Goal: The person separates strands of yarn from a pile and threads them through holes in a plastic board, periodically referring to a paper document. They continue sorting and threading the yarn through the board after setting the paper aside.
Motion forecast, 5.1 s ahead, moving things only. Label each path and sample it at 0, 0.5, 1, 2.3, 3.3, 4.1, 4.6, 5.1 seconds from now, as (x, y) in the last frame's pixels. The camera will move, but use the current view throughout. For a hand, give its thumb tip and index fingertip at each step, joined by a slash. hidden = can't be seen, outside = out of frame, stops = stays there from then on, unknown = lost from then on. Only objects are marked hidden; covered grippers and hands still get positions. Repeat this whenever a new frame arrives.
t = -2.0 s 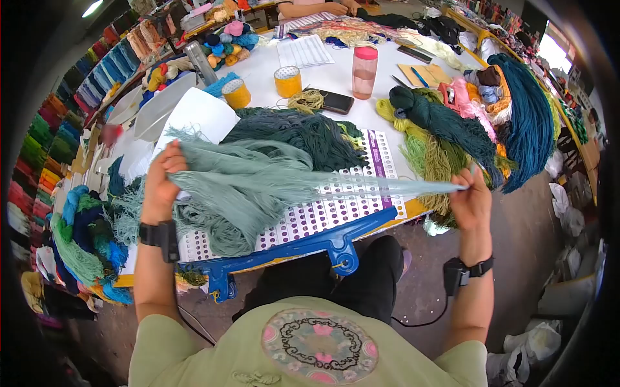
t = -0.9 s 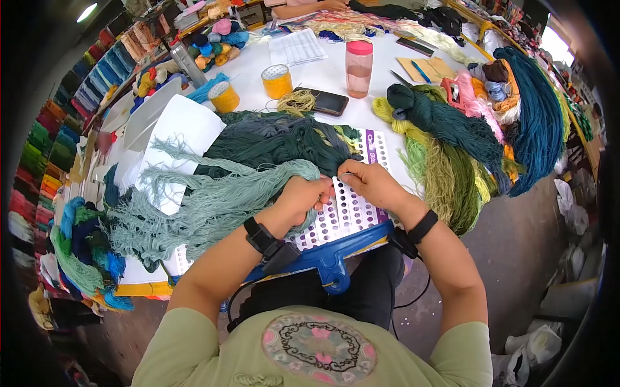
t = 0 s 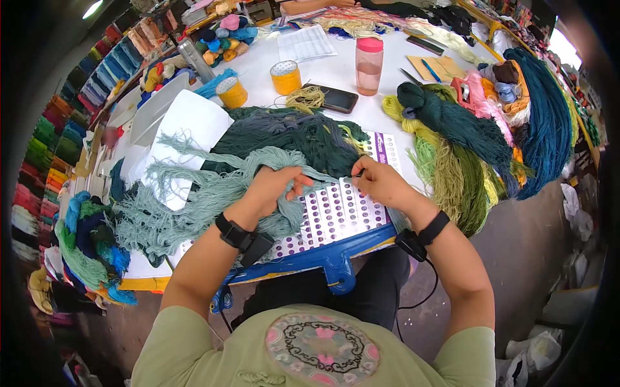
pale green yarn bundle: (221, 192) (231, 191) (238, 193) (215, 194) (199, 224) (199, 229) stops
thin lock of pale green yarn: (327, 181) (339, 178) (349, 182) (316, 185) hidden hidden hidden hidden
thin lock of pale green yarn: hidden hidden hidden hidden (313, 183) (328, 187) (330, 187) (334, 182)
left hand: (301, 168)/(303, 181) (327, 174)/(324, 177) (346, 188)/(354, 193) (286, 182)/(284, 185) (305, 183)/(323, 167) (295, 174)/(323, 168) (307, 182)/(331, 171) (290, 169)/(327, 163)
right hand: (354, 183)/(357, 177) (354, 183)/(357, 179) (347, 182)/(351, 174) (353, 187)/(355, 183) (326, 194)/(324, 194) (343, 182)/(331, 181) (325, 194)/(317, 184) (334, 184)/(326, 185)

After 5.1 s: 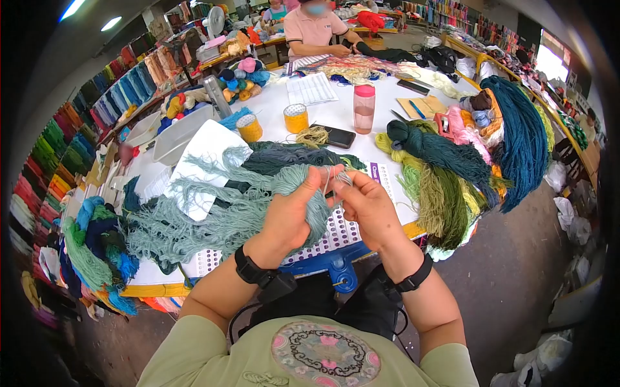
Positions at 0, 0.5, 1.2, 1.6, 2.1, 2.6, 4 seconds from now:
pale green yarn bundle: (244, 211) (244, 210) (243, 209) (255, 211) (243, 223) (266, 202) (265, 196)
thin lock of pale green yarn: (341, 179) (339, 185) (340, 184) (368, 180) (468, 242) (357, 194) (344, 193)
left hand: (314, 168)/(336, 168) (307, 169)/(339, 173) (324, 182)/(336, 176) (273, 169)/(285, 171) (149, 172)/(152, 173) (354, 199)/(352, 201) (332, 186)/(333, 190)
right hand: (341, 181)/(335, 183) (333, 191)/(330, 190) (346, 185)/(343, 182) (395, 178)/(389, 181) (543, 215)/(542, 213) (364, 193)/(364, 194) (364, 196)/(364, 194)

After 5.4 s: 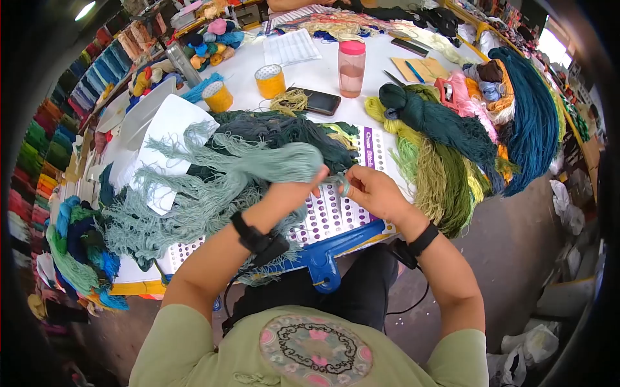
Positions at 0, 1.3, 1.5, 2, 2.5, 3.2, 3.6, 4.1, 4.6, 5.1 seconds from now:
pale green yarn bundle: (225, 184) (184, 230) (183, 237) (189, 234) (200, 239) (205, 242) (209, 245) (213, 243) stops
thin lock of pale green yarn: hidden hidden (317, 226) (333, 205) (335, 201) (359, 204) (372, 204) (371, 197) (371, 197) (366, 195)
left hand: (323, 172)/(323, 171) (234, 158)/(325, 151) (237, 174)/(332, 164) (284, 188)/(328, 183) (317, 204)/(339, 182) (313, 189)/(350, 186) (322, 197)/(357, 185) (324, 192)/(356, 182) (330, 195)/(358, 179) (330, 199)/(349, 177)

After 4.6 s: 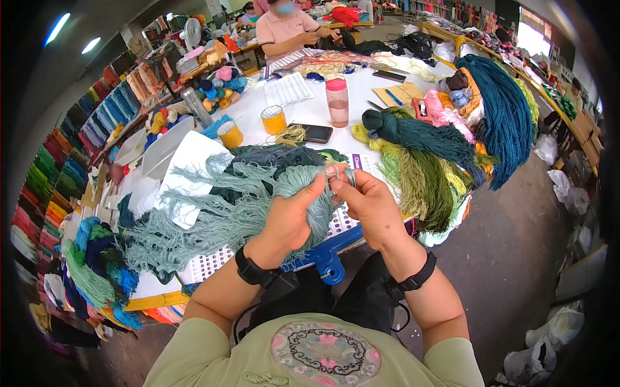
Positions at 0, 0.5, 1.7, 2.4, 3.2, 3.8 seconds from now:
pale green yarn bundle: (244, 213) (243, 214) (253, 205) (264, 197) (259, 189) (260, 189)
thin lock of pale green yarn: (348, 176) (344, 174) (353, 182) (353, 179) (343, 180) (365, 192)
left hand: (320, 175)/(340, 168) (320, 176)/(332, 166) (346, 188)/(345, 192) (350, 185)/(349, 193) (333, 172)/(334, 180) (326, 167)/(333, 176)
right hand: (334, 182)/(331, 179) (338, 181)/(329, 179) (358, 180)/(358, 181) (358, 180)/(357, 170) (357, 181)/(357, 170) (353, 179)/(354, 170)

